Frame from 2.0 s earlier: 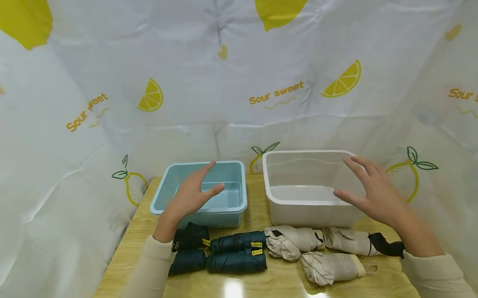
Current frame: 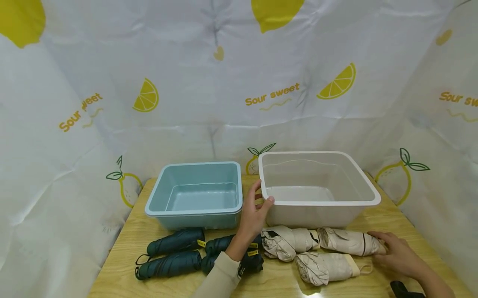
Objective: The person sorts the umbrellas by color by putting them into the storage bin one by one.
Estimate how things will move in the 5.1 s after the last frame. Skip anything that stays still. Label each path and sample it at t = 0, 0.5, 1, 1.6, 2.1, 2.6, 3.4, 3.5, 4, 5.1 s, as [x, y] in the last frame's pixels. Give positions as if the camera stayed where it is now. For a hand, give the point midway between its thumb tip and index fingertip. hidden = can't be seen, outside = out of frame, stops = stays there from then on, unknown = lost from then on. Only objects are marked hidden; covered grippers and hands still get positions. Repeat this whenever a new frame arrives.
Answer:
beige folded umbrella: [350, 242] [350, 243] [351, 241] [348, 239] [347, 239] [349, 235] [353, 226] [353, 225] [352, 221] [349, 199]
right hand: [376, 245] [378, 245] [379, 240] [378, 235] [375, 231] [376, 227] [384, 217] [385, 217] [388, 214] [388, 191]

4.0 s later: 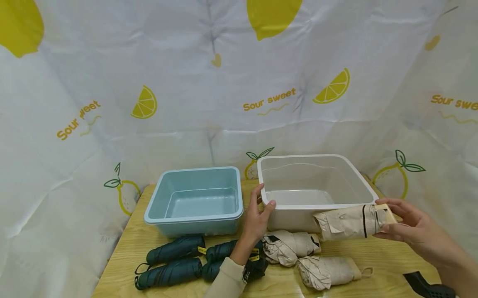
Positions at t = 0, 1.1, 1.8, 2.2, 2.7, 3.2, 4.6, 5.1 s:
beige folded umbrella: [353, 222] [350, 200] [336, 177] [328, 172] [316, 169] [307, 167] [284, 179] [282, 184]
right hand: [387, 215] [386, 192] [369, 170] [357, 163] [341, 157] [328, 155] [299, 169] [296, 175]

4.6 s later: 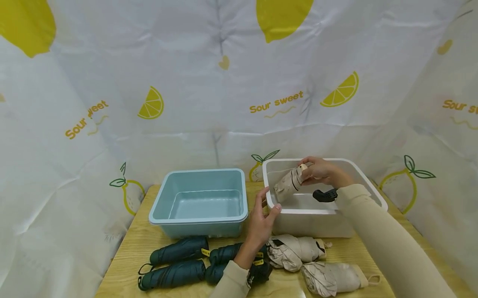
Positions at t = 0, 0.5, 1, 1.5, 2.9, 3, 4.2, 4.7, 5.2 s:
beige folded umbrella: [290, 182] [287, 187] [289, 190] [293, 193] [294, 200] stops
right hand: [305, 173] [302, 178] [309, 180] [313, 183] [334, 173] [339, 177] [360, 271] [356, 277] [358, 275]

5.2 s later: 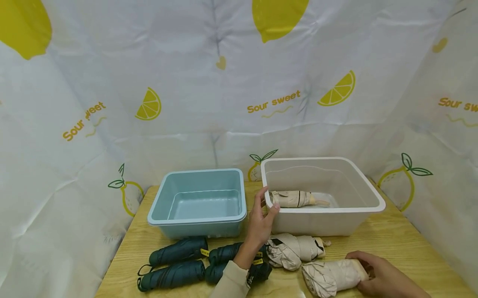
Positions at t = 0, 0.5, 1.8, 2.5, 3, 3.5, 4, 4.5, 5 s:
beige folded umbrella: [333, 276] [333, 273] [338, 270] [345, 260] [344, 249] [339, 238] [337, 231] [334, 220] [335, 210]
right hand: [357, 273] [356, 264] [364, 259] [375, 255] [376, 246] [371, 236] [369, 226] [367, 216] [370, 207]

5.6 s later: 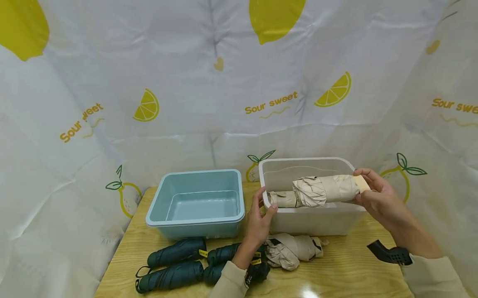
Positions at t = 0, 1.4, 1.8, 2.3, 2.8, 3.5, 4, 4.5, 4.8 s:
beige folded umbrella: [329, 190] [301, 166] [294, 170] [287, 175] [281, 178] [282, 181] [287, 185] [288, 188] [291, 190]
right hand: [361, 187] [324, 160] [314, 162] [304, 165] [296, 169] [298, 174] [310, 181] stops

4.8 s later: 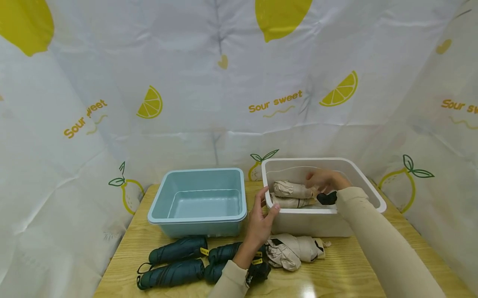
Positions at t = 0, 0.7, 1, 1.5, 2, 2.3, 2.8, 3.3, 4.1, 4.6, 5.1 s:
right hand: [313, 182] [332, 164] [343, 187] [330, 236] [320, 247] [319, 249] [320, 249] [322, 247] [323, 246] [322, 244] [321, 242]

